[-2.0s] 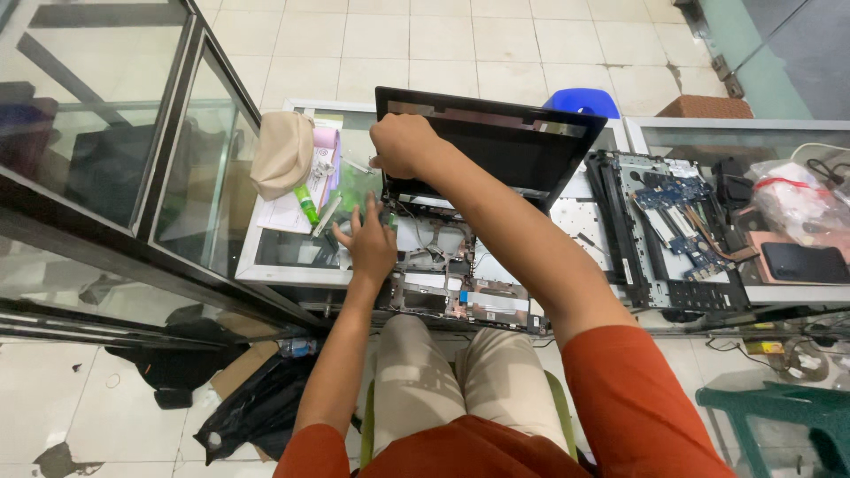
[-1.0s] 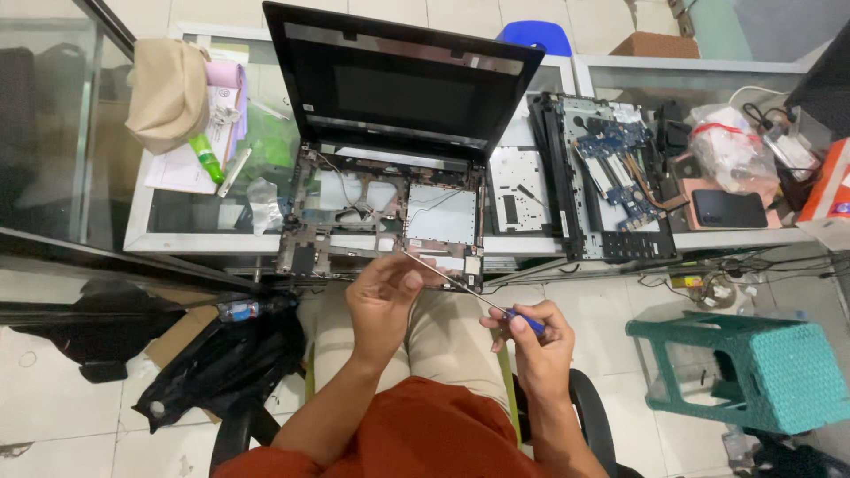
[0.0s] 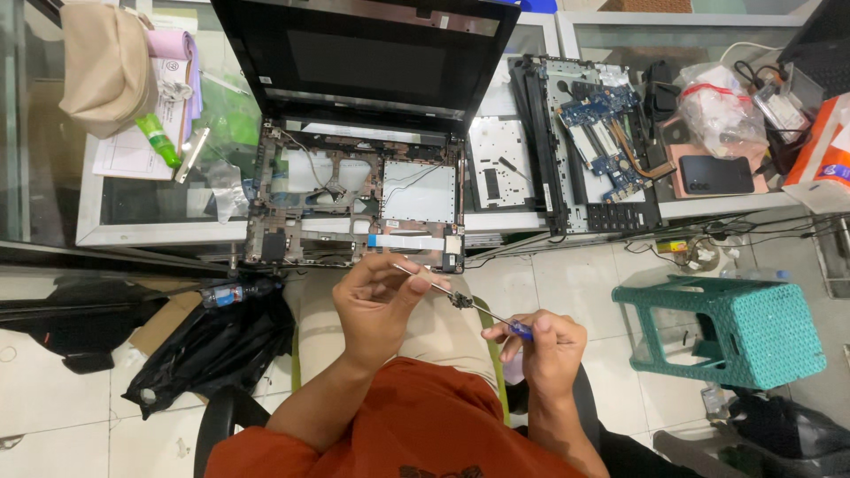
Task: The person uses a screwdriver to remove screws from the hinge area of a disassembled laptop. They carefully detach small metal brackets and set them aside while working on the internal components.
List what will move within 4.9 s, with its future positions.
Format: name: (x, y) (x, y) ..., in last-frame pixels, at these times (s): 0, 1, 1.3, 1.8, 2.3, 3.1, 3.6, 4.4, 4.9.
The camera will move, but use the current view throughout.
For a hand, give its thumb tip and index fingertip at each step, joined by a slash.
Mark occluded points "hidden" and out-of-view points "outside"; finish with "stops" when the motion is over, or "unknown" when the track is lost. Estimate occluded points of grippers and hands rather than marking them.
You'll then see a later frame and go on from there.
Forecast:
blue-handled screwdriver: (475, 307) (461, 356) (453, 353) (442, 356) (384, 307) (369, 229) (370, 228) (381, 224) (465, 202)
left hand: (423, 279)/(417, 273) (459, 308)/(447, 297) (461, 304)/(458, 293) (460, 295)/(462, 288) (414, 221)/(423, 221) (413, 152)/(424, 144) (412, 149)/(423, 145) (416, 147)/(426, 142) (436, 136)/(433, 140)
right hand: (538, 318)/(511, 346) (467, 327)/(457, 323) (460, 326)/(463, 328) (474, 291)/(474, 295) (490, 183)/(489, 180) (455, 157)/(463, 136) (459, 158)/(462, 133) (486, 147)/(485, 132) (493, 153)/(480, 149)

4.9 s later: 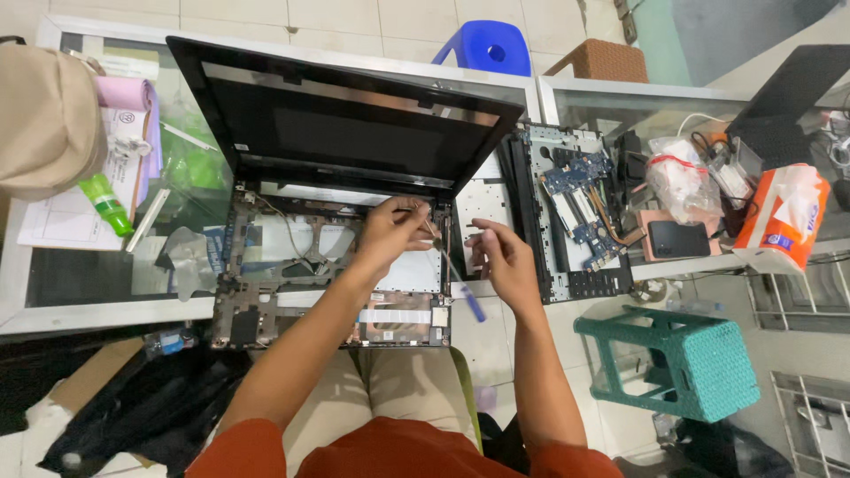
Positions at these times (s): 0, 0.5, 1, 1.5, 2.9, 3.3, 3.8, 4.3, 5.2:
blue-handled screwdriver: (457, 276) (473, 251) (379, 282) (390, 289) stops
left hand: (428, 206)/(422, 206) (410, 189)/(404, 191) (363, 215)/(362, 202) (399, 217)/(399, 208) (421, 228)/(433, 216) stops
right hand: (488, 230)/(473, 223) (522, 236)/(519, 229) (504, 206)/(518, 174) (471, 205)/(473, 196) (459, 206)/(458, 200) stops

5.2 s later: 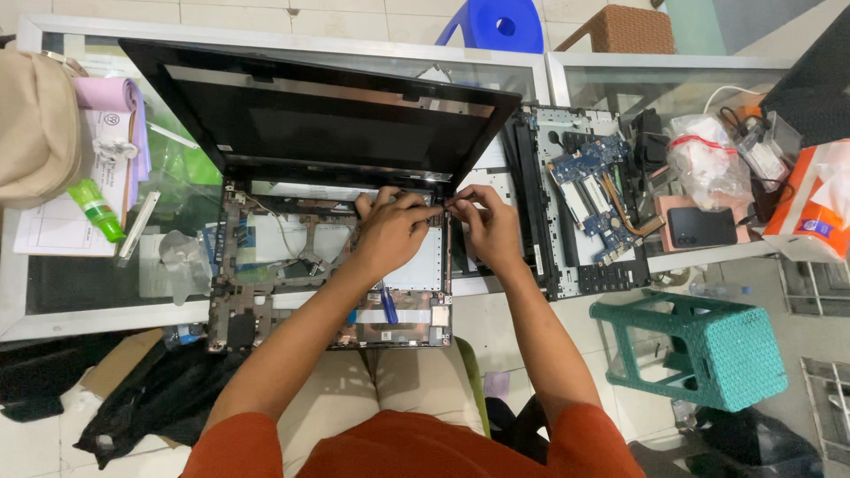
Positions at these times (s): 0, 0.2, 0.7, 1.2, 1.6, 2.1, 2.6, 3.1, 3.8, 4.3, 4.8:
blue-handled screwdriver: (385, 291) (385, 291) (385, 291) (385, 291) (385, 291) (385, 291) (385, 291) (385, 291) (385, 291) (438, 274) (508, 208)
left hand: (421, 221)/(435, 215) (421, 222)/(435, 215) (422, 223)/(435, 214) (421, 223)/(435, 215) (421, 225)/(433, 212) (421, 226)/(434, 214) (424, 225)/(437, 214) (424, 222)/(433, 207) (400, 205)/(421, 190) (388, 186)/(405, 177) (437, 219)/(435, 207)
right hand: (461, 200)/(459, 193) (464, 200)/(460, 194) (457, 199)/(455, 194) (459, 200)/(456, 193) (454, 202)/(457, 197) (454, 197)/(460, 195) (453, 199)/(459, 200) (452, 201)/(457, 199) (455, 249)/(463, 248) (433, 279)/(438, 271) (530, 206)/(536, 207)

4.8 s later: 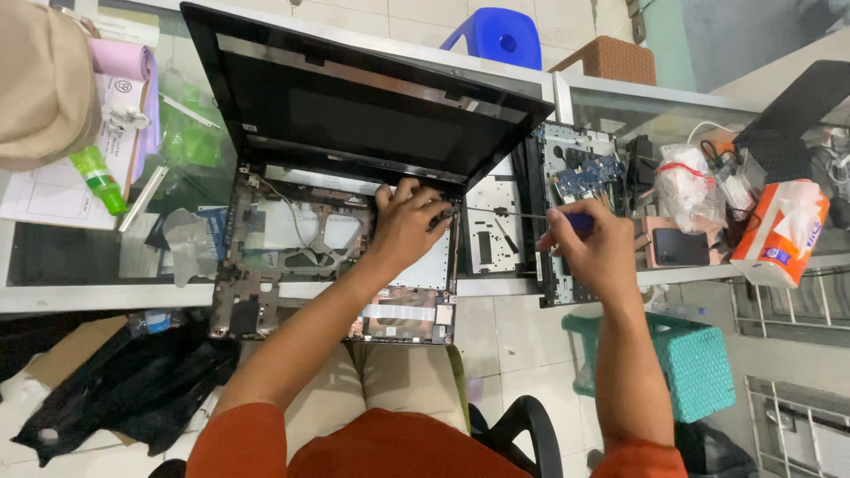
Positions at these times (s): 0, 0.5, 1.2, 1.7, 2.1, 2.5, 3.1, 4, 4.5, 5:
blue-handled screwdriver: (529, 215) (519, 206) (513, 199) (502, 193) (500, 193) (503, 192) (497, 196) (499, 197) (497, 192) (508, 191)
right hand: (546, 216)/(551, 217) (534, 200)/(539, 205) (528, 196)/(529, 189) (506, 171)/(533, 186) (500, 182)/(521, 188) (513, 194)/(507, 170) (497, 187)/(520, 187) (501, 185)/(530, 196) (497, 187)/(516, 187) (516, 184)/(520, 171)

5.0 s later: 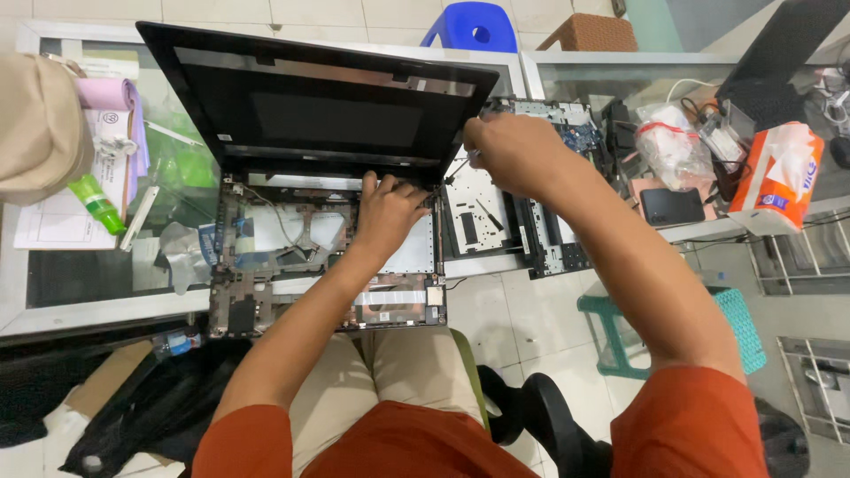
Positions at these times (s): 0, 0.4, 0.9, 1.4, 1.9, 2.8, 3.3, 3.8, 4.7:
blue-handled screwdriver: (465, 163) (520, 202) (553, 227) (516, 176) (509, 204) (507, 269) (504, 274) (484, 276) (481, 172)
left hand: (426, 211)/(424, 197) (427, 209)/(427, 196) (426, 203)/(423, 199) (432, 206)/(425, 188) (463, 210)/(457, 201) (422, 266)/(420, 289) (398, 275)/(409, 286) (399, 283)/(400, 306) (409, 221)/(416, 202)
right hand: (476, 157)/(479, 144) (545, 209)/(548, 207) (577, 245)/(578, 242) (549, 167)/(571, 157) (545, 190)/(542, 180) (549, 271)/(558, 251) (553, 271)/(560, 258) (536, 271)/(541, 256) (501, 165)/(508, 150)

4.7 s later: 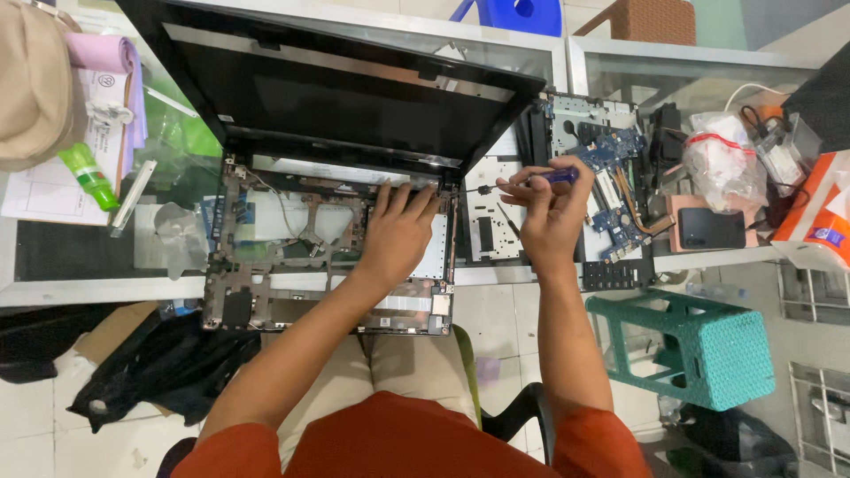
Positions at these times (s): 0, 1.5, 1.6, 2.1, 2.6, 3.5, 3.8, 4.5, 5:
blue-handled screwdriver: (515, 183) (481, 175) (484, 175) (470, 177) (473, 175) (544, 188) (526, 190) (513, 196) (516, 199)
left hand: (427, 220)/(436, 201) (397, 72)/(405, 51) (401, 70)/(407, 46) (382, 64)/(400, 30) (370, 68)/(401, 33) (424, 222)/(421, 186) (423, 231)/(425, 195) (411, 243)/(419, 208) (480, 299)/(476, 287)
right hand: (539, 180)/(550, 161) (494, 162)/(543, 175) (498, 162)/(554, 181) (527, 173)/(487, 166) (502, 178)/(498, 170) (570, 197)/(585, 208) (527, 205)/(536, 208) (518, 223)/(518, 224) (474, 296)/(476, 292)

